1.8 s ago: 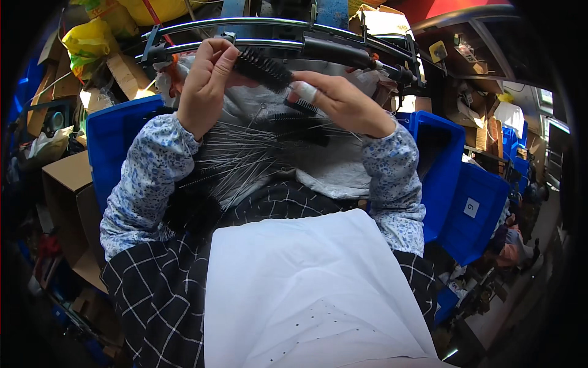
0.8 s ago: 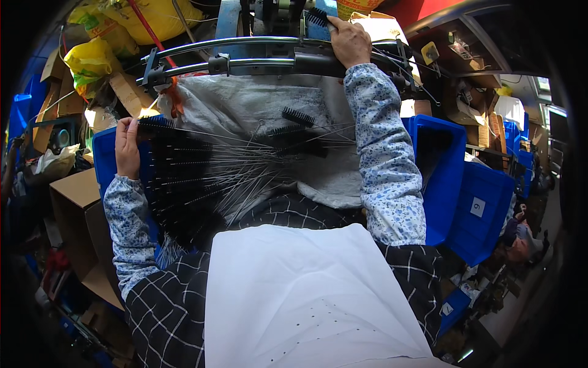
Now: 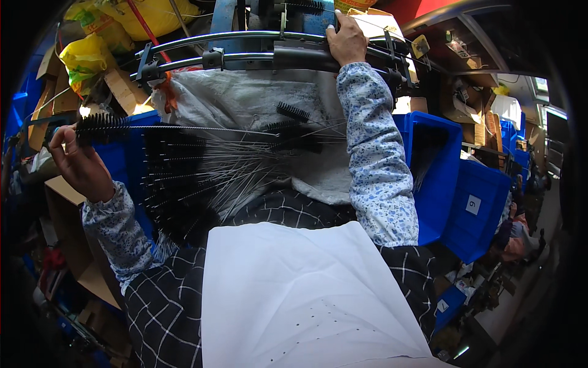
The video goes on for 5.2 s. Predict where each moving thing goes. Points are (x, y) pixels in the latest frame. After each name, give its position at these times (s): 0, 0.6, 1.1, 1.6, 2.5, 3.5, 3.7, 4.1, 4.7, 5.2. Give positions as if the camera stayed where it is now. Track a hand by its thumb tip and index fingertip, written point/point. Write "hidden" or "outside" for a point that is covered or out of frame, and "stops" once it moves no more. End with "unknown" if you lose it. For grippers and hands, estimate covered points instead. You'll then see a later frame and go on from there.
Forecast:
black wire-handled bottle brush: (311, 6) (273, 1) (323, 7) (329, 54) hidden hidden hidden hidden hidden hidden
black wire-handled bottle brush: (110, 128) (102, 134) (111, 125) (208, 90) (315, 13) (299, 3) (290, 0) outside (329, 9) (346, 11)
black wire-handled bottle brush: hidden hidden hidden hidden (177, 137) (92, 144) (92, 146) (107, 128) (158, 107) (212, 98)
dark sliding machine handle: (310, 57) (260, 56) (324, 55) (321, 57) (321, 57) (300, 55) (291, 54) (262, 55) (328, 59) (328, 59)
left hand: (66, 135)/(68, 125) (57, 146)/(61, 134) (68, 132)/(72, 120) (162, 80)/(171, 75) (168, 145)/(163, 146) (58, 150)/(60, 139) (59, 151)/(60, 141) (67, 132)/(72, 119) (110, 98)/(118, 87) (164, 77)/(176, 70)
right hand: (331, 27)/(340, 12) (290, 18)/(298, 5) (342, 22)/(349, 13) (369, 62)/(364, 53) (327, 19)/(322, 10) (322, 24)/(331, 10) (314, 23)/(322, 9) (292, 18)/(300, 4) (360, 16)/(364, 14) (386, 27)/(383, 21)

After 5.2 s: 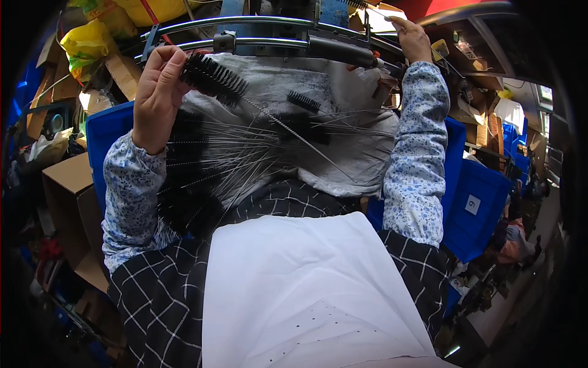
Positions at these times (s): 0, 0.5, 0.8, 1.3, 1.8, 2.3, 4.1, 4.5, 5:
black wire-handled bottle brush: (222, 82) (252, 87) (335, 6) (330, 2) (336, 0) outside hidden hidden hidden
black wire-handled bottle brush: hidden hidden hidden (166, 128) (83, 130) (99, 127) (257, 73) (327, 1) outside
dark sliding machine handle: (341, 52) (341, 52) (341, 52) (341, 52) (341, 52) (314, 45) (329, 48) stops
left hand: (172, 58)/(185, 52) (214, 78)/(223, 73) (167, 141)/(161, 140) (139, 127)/(143, 129) (54, 135)/(56, 122) (63, 129)/(68, 111) (208, 69)/(219, 67) (167, 122)/(163, 122) (167, 124)/(164, 125)
right hand: (396, 22)/(392, 16) (276, 87)/(271, 81) (345, 11)/(345, 5) (341, 8)/(340, 0) (347, 15)/outside (336, 14)/(345, 2) (283, 80)/(277, 70) (339, 10)/(337, 2) (343, 3)/outside

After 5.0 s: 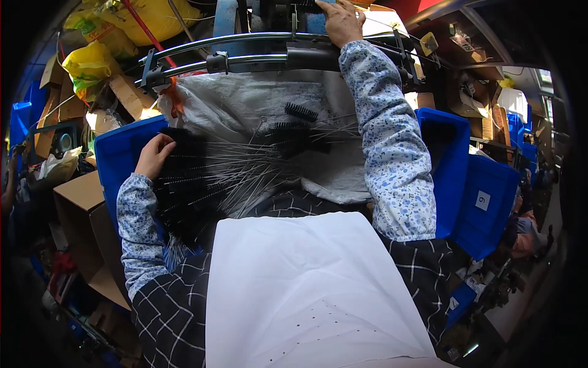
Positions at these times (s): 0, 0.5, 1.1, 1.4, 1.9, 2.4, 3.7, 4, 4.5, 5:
black wire-handled bottle brush: (309, 4) (306, 6) (269, 0) (302, 5) (328, 8) hidden hidden hidden hidden hidden
black wire-handled bottle brush: (186, 141) (108, 137) (110, 136) (118, 137) (175, 106) (289, 37) (308, 6) (293, 3) (272, 1) (317, 4)
dark sliding machine handle: (322, 59) (308, 57) (263, 57) (304, 57) (319, 57) (319, 57) (311, 57) (299, 56) (263, 58) (320, 53)
left hand: (172, 143)/(170, 144) (79, 144)/(84, 135) (77, 141)/(80, 130) (84, 137)/(89, 125) (134, 94)/(146, 86) (187, 112)/(189, 109) (75, 146)/(80, 136) (71, 153)/(77, 142) (74, 142)/(80, 131) (77, 142)/(82, 130)
right hand: (330, 11)/(320, 3) (328, 23)/(336, 9) (289, 17)/(296, 3) (323, 22)/(331, 8) (371, 26)/(369, 24) (301, 52)/(299, 42) (331, 24)/(339, 9) (320, 22)/(327, 8) (291, 17)/(299, 2) (336, 20)/(343, 9)

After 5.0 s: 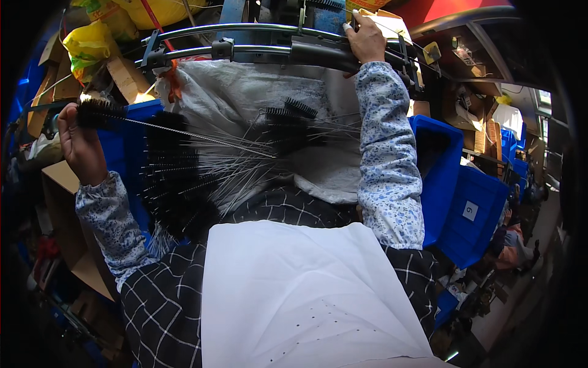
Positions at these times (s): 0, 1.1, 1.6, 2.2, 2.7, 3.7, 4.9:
black wire-handled bottle brush: (107, 115) (327, 11) (322, 6) (327, 6) outside (340, 8) hidden
black wire-handled bottle brush: hidden hidden (146, 122) (66, 128) (63, 137) (131, 84) (324, 6)
dark sliding machine handle: (325, 52) (328, 55) (328, 55) (322, 56) (289, 51) (329, 56) (329, 56)
left hand: (71, 115)/(77, 103) (142, 117)/(141, 121) (127, 116)/(132, 116) (57, 130)/(45, 126) (52, 137)/(40, 134) (88, 84)/(99, 68) (150, 109)/(154, 108)
right hand: (346, 22)/(354, 12) (337, 18)/(339, 10) (339, 16)/(333, 5) (346, 26)/(355, 12) (318, 17)/(328, 5) (380, 25)/(377, 22) (338, 15)/(333, 6)

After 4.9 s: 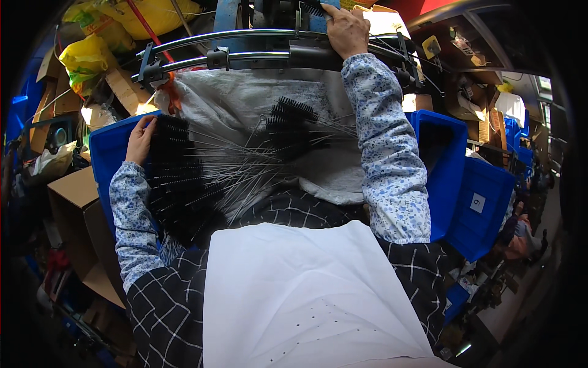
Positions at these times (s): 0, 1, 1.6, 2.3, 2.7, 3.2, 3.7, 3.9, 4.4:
black wire-handled bottle brush: (315, 7) (292, 1) (303, 3) (310, 87) hidden hidden hidden hidden hidden
black wire-handled bottle brush: (170, 124) (71, 154) (105, 130) (223, 88) (328, 16) (320, 10) (319, 8) (321, 9) (325, 9)
black wire-handled bottle brush: hidden hidden hidden hidden (179, 133) (177, 131) (112, 130) (108, 133) (116, 136)
dark sliding machine handle: (322, 57) (291, 54) (300, 54) (328, 57) stops
left hand: (152, 121)/(157, 119) (45, 165)/(46, 148) (66, 134)/(72, 115) (172, 81)/(185, 74) (161, 113)/(162, 112) (159, 126)/(159, 128) (78, 132)/(82, 122) (72, 140)/(75, 129) (78, 139)/(83, 129)
right hand: (330, 15)/(324, 6) (316, 18)/(325, 5) (325, 21)/(334, 8) (354, 84)/(346, 66) (336, 26)/(335, 17) (331, 17)/(330, 8) (334, 14)/(329, 7) (335, 15)/(330, 4) (341, 13)/(335, 3)

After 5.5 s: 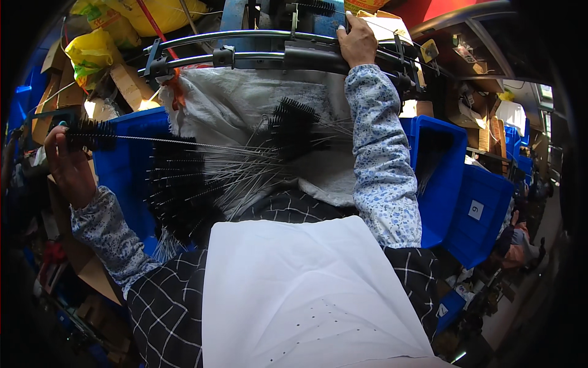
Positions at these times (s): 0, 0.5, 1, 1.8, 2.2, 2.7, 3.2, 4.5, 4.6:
black wire-handled bottle brush: (319, 7) (293, 1) (304, 5) hidden hidden hidden hidden hidden hidden
black wire-handled bottle brush: (97, 135) (86, 149) (105, 132) (254, 100) (326, 17) (321, 11) (324, 7) hidden hidden
bunch of black bottle brushes: (187, 182) (187, 182) (187, 182) (187, 182) (200, 188) (203, 192) (186, 163) (183, 166) (183, 166)
dark sliding machine handle: (318, 59) (290, 56) (301, 58) (326, 58) (326, 58) (326, 58) (324, 58) (323, 55) (339, 58)
left hand: (62, 139)/(63, 127) (48, 155)/(52, 139) (65, 135)/(68, 121) (203, 83)/(214, 79) (231, 183)/(212, 147) (225, 203)/(216, 170) (202, 163)/(205, 124) (142, 170)/(141, 171) (142, 169)/(143, 169)
right hand: (340, 27)/(350, 14) (315, 20)/(323, 8) (325, 23)/(332, 10) (305, 101)/(294, 88) (338, 26)/(339, 17) (338, 20)/(335, 9) (346, 28)/(358, 14) (346, 23)/(352, 12) (359, 24)/(365, 15)

